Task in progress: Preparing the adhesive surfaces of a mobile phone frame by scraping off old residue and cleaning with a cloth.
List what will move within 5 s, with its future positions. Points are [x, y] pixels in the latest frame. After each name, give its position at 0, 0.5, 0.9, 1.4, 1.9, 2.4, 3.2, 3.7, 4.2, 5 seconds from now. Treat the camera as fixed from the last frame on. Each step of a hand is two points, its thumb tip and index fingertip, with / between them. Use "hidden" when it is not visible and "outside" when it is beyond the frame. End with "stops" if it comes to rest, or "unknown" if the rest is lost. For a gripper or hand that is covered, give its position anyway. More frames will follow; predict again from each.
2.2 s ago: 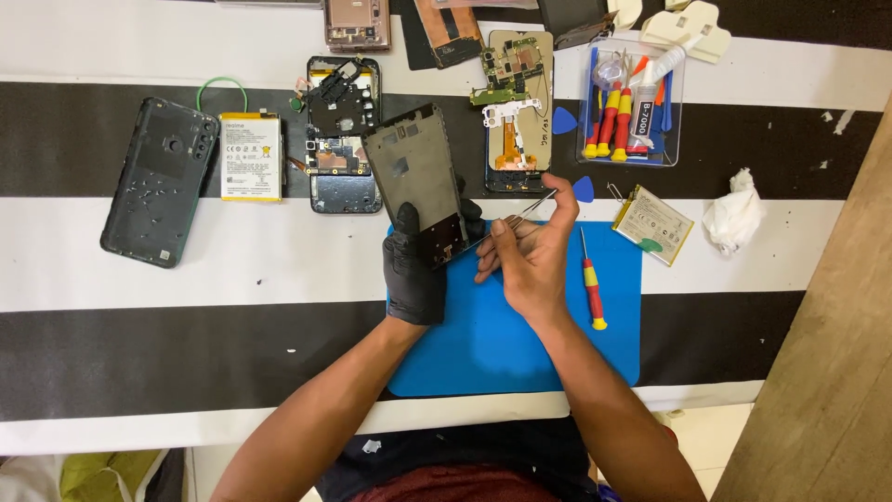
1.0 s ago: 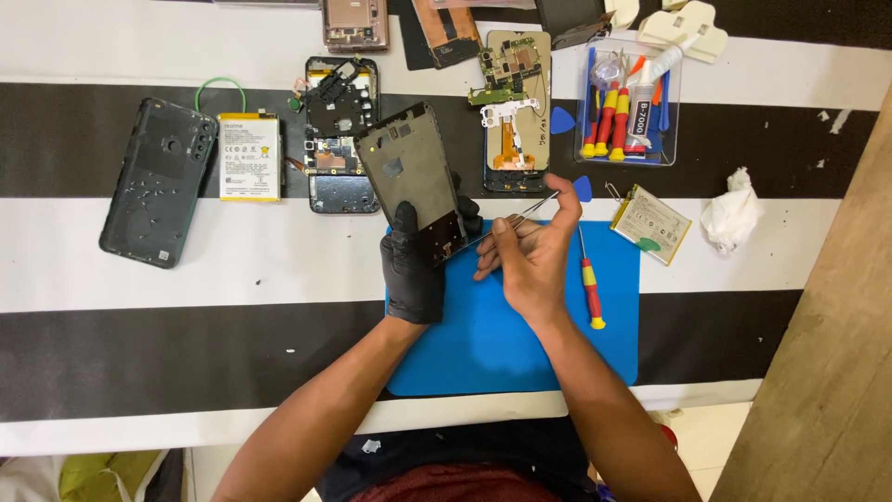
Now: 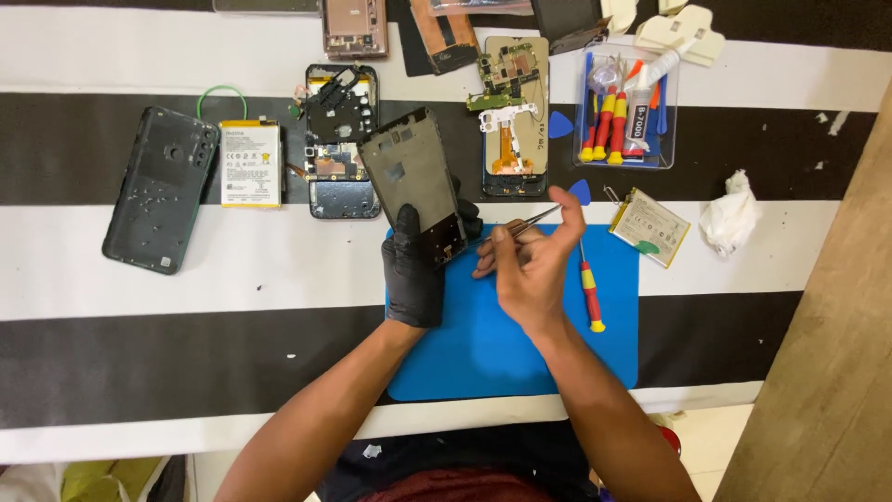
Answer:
gray and black phone frame: [414, 185] [415, 187] [418, 190] [415, 188] [410, 188] [418, 190] [423, 193] stops
metal tweezers: [519, 226] [511, 234] [510, 231] [507, 232] [515, 227] [516, 230] [521, 226] [516, 233] [511, 243] [518, 238]
left hand: [409, 193]/[447, 197] [409, 189]/[449, 198] [414, 191]/[453, 197] [414, 196]/[452, 194] [411, 195]/[443, 191] [420, 204]/[448, 198] [419, 206]/[446, 201] [423, 207]/[453, 207] [428, 209]/[452, 211] [424, 201]/[458, 212]
right hand: [502, 231]/[553, 189] [496, 239]/[544, 200] [498, 235]/[538, 190] [491, 237]/[533, 192] [501, 231]/[546, 190] [503, 232]/[546, 190] [508, 231]/[551, 192] [500, 236]/[538, 198] [498, 245]/[533, 211] [505, 241]/[541, 203]

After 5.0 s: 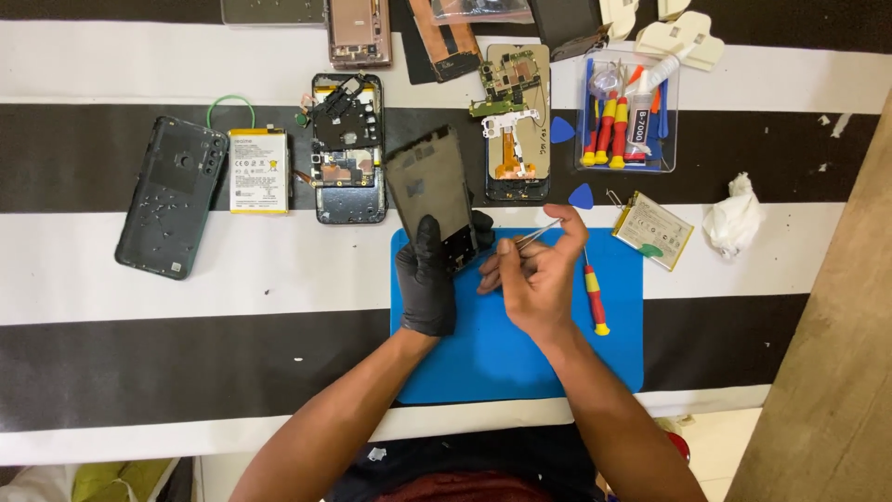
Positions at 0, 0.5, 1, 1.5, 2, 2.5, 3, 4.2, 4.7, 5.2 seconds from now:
gray and black phone frame: [432, 199] [414, 196] [402, 188] [469, 202] [498, 228] [496, 216] [493, 218] [478, 227] [471, 211] [465, 184]
metal tweezers: [521, 241] [532, 240] [533, 234] [577, 225] [640, 204] [670, 145] [601, 176] [575, 195] [568, 204] [564, 200]
left hand: [429, 206]/[462, 216] [426, 181]/[438, 204] [410, 188]/[432, 194] [499, 235]/[472, 220] [476, 287]/[499, 244] [488, 281]/[497, 265] [460, 250]/[456, 233] [439, 221]/[428, 190] [443, 195]/[416, 137] [483, 204]/[468, 194]
right hand: [508, 244]/[544, 207] [517, 242]/[559, 208] [515, 244]/[515, 231] [553, 223]/[559, 214] [623, 210]/[614, 201] [652, 157]/[643, 145] [589, 187]/[579, 179] [558, 228]/[551, 218] [549, 237]/[545, 232] [531, 233]/[531, 230]

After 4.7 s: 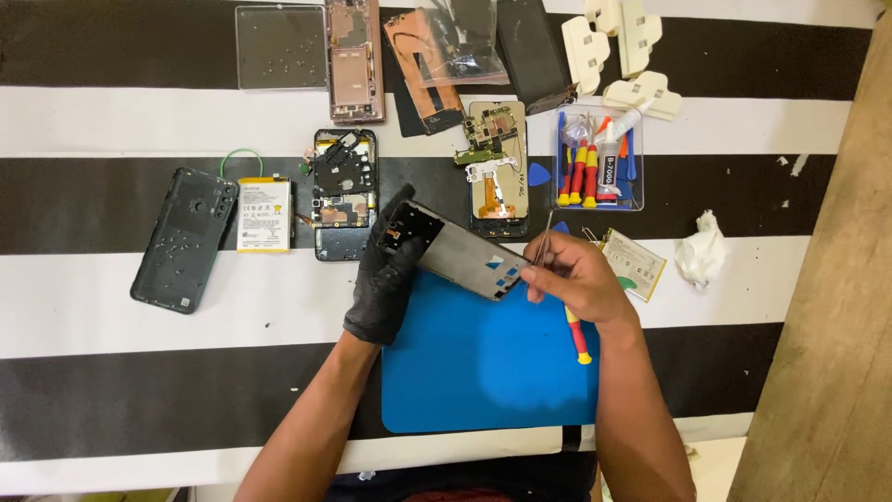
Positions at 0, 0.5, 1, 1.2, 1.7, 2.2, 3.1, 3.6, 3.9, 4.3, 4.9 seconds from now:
gray and black phone frame: [454, 251] [449, 227] [453, 238] [454, 245] [438, 250] [440, 246] [434, 240] [442, 244] [442, 246] [445, 248] [440, 254]
metal tweezers: [542, 244] [538, 240] [551, 229] [559, 238] [544, 243] [553, 258] [533, 260] [532, 264] [532, 262] [546, 248] [531, 246]
left hand: [428, 238]/[405, 187] [466, 245]/[454, 236] [470, 254]/[459, 259] [470, 260]/[461, 254] [455, 255]/[449, 258] [460, 248]/[451, 250] [447, 241]/[444, 248] [460, 248]/[450, 249] [463, 248]/[452, 250] [470, 244]/[450, 245] [458, 245]/[439, 220]
right hand: [526, 275]/[523, 270] [509, 271]/[510, 268] [544, 236]/[545, 220] [534, 246]/[539, 237] [522, 249]/[531, 245] [519, 243]/[528, 252] [504, 250]/[520, 259] [501, 248]/[519, 265] [503, 245]/[516, 259] [515, 239]/[526, 253] [510, 244]/[519, 248]

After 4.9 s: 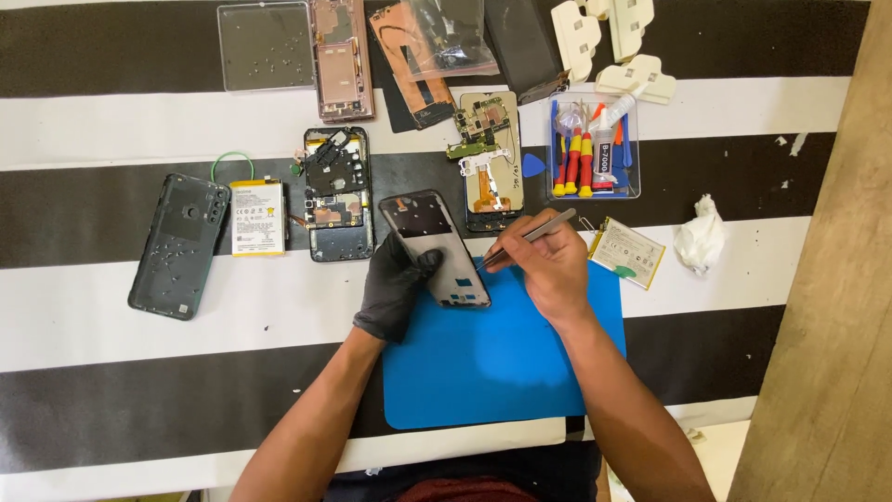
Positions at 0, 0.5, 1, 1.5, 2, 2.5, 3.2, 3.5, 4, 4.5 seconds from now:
gray and black phone frame: [435, 250] [432, 269] [439, 267] [443, 275] [446, 285] [454, 262] [443, 267] [416, 277] [409, 271] [437, 293]
metal tweezers: [527, 238] [519, 246] [505, 255] [544, 230] [545, 227] [544, 227] [608, 217] [646, 249] [479, 296] [480, 293]
crumpled white cloth: [700, 238] [700, 238] [700, 238] [700, 238] [700, 238] [700, 238] [700, 238] [700, 238] [700, 238] [718, 212]
left hand: [452, 240]/[433, 216] [426, 253]/[424, 223] [429, 208]/[467, 237] [405, 213]/[471, 232] [460, 244]/[459, 247] [468, 248]/[458, 234] [442, 246]/[445, 231] [435, 245]/[450, 232] [411, 230]/[458, 226] [385, 244]/[472, 236]
right hand: [505, 237]/[515, 241] [497, 245]/[507, 247] [480, 258]/[487, 260] [545, 218]/[545, 225] [545, 217]/[547, 221] [545, 216]/[542, 223] [615, 206]/[611, 209] [653, 228]/[641, 236] [483, 304]/[496, 301] [675, 245]/[701, 214]

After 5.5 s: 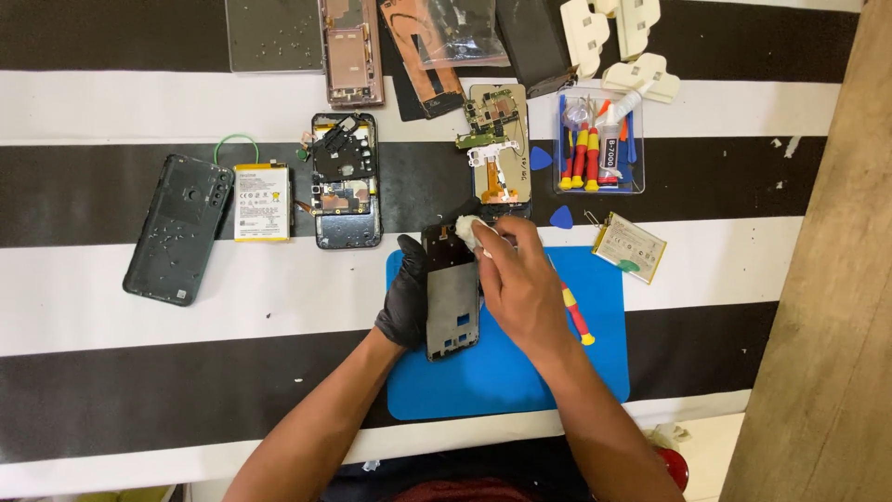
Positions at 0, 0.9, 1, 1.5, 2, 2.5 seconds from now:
gray and black phone frame: [452, 290] [454, 296] [454, 296] [457, 320] stops
crumpled white cloth: [472, 233] [487, 236] [507, 228] [531, 228] [551, 229] [556, 231]
left hand: [412, 211]/[464, 226] [391, 218]/[426, 225] [393, 221]/[427, 227] [404, 231]/[435, 236] [407, 250]/[437, 252] [446, 267]/[478, 267]
right hand: [482, 250]/[472, 226] [463, 236]/[459, 230] [476, 226]/[474, 225] [468, 247]/[469, 249] [523, 213]/[515, 235] [521, 222]/[509, 221]

